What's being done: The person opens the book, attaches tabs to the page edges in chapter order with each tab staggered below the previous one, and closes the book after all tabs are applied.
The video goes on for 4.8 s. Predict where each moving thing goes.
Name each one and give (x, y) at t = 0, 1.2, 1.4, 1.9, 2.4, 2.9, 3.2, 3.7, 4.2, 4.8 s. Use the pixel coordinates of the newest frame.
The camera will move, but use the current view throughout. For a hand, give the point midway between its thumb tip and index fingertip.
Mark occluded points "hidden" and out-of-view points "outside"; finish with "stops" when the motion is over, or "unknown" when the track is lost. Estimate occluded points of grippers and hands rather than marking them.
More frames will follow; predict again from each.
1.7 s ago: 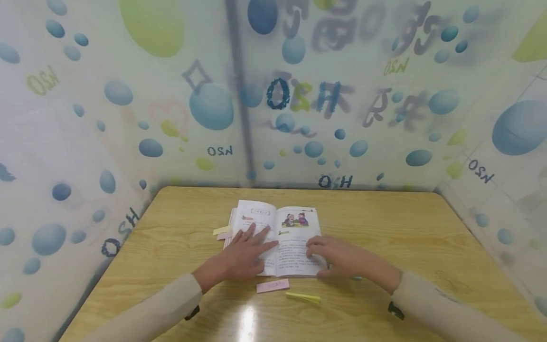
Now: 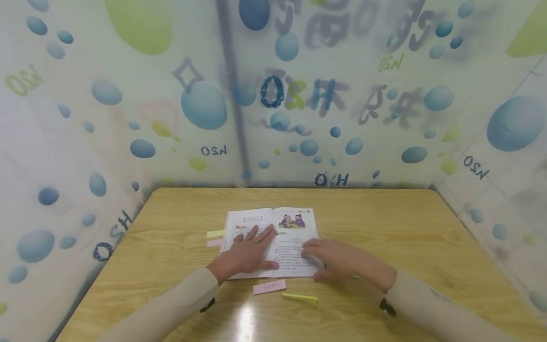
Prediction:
left hand: (272, 247) (273, 237) (273, 234) (272, 235) (268, 234) (270, 218) (269, 214) (267, 210) (266, 211) (264, 244)
right hand: (301, 267) (282, 261) stops

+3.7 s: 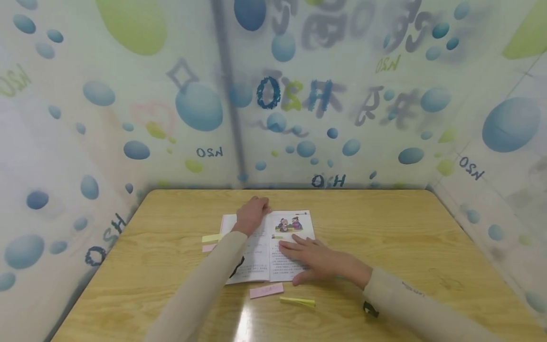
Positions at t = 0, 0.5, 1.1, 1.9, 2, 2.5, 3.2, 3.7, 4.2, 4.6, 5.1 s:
blue sticky tab pad: (341, 276) (341, 276) (341, 276) (341, 276) (341, 276) (341, 276) (341, 276) (341, 272) (340, 270) (342, 268) (341, 258)
left hand: (264, 211) (263, 213) (261, 247) (259, 256) (258, 257) (253, 261) (251, 263) (252, 263) (252, 263) (252, 262) (255, 254)

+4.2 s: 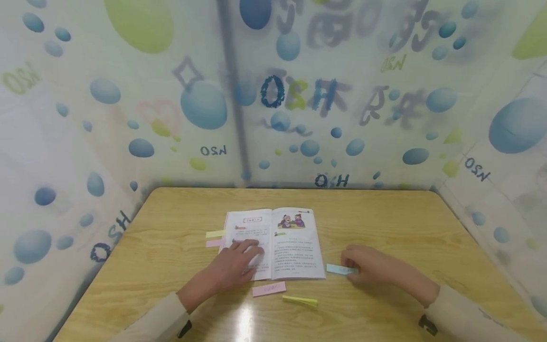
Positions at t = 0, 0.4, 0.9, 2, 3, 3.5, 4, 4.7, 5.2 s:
blue sticky tab pad: (343, 271) (345, 268) (343, 258) (315, 249) (294, 250) (290, 251) stops
left hand: (254, 261) (255, 261) (258, 253) (269, 252) (275, 253) stops
right hand: (341, 274) (344, 271) (341, 261) (313, 253) (293, 254) (290, 254) (290, 255) (290, 255) (294, 255)

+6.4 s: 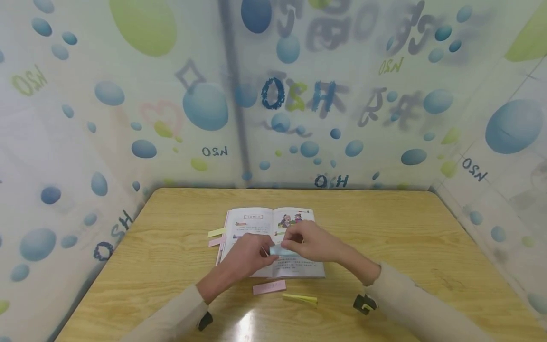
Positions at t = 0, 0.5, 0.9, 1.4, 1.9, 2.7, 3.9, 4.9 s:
blue sticky tab pad: (284, 251) (277, 251) (266, 260) (246, 273) (237, 278) (245, 282) stops
single blue sticky tab: (279, 245) (285, 242) (307, 237) (318, 235) (320, 237) (320, 242) (297, 232) (310, 233)
left hand: (271, 256) (263, 254) (251, 265) (232, 276) (225, 279) (240, 261) (283, 235) (295, 232)
right hand: (279, 248) (294, 243) (315, 238) (327, 236) (329, 238) (329, 243) (303, 236) (315, 233)

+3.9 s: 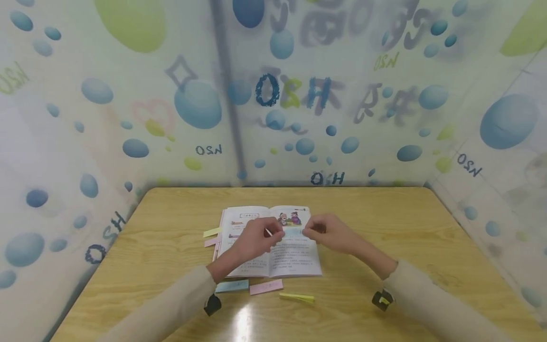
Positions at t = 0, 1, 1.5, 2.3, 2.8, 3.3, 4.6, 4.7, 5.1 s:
single blue sticky tab: (293, 231) (306, 231) (315, 235) (323, 243) stops
left hand: (279, 235) (291, 231) (291, 238) (289, 246) (292, 245) (303, 242) (302, 241) (301, 241) (295, 245)
right hand: (299, 235) (312, 231) (324, 237) (330, 243) (329, 244) (328, 244) (330, 245) (330, 245) (336, 244)

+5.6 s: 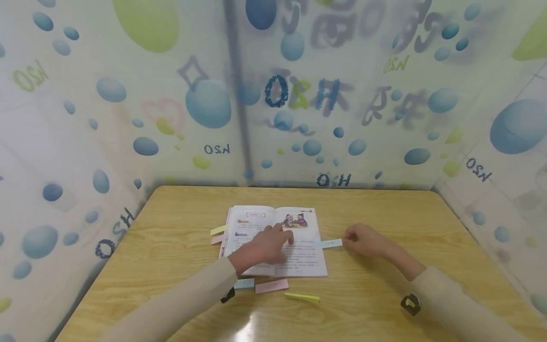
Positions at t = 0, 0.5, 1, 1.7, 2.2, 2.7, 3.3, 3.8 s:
left hand: (284, 254) (266, 259) (255, 261) (244, 259) (231, 244) (227, 243) (225, 247) (223, 249)
right hand: (340, 245) (327, 236) (305, 268) (305, 265) (305, 260) stops

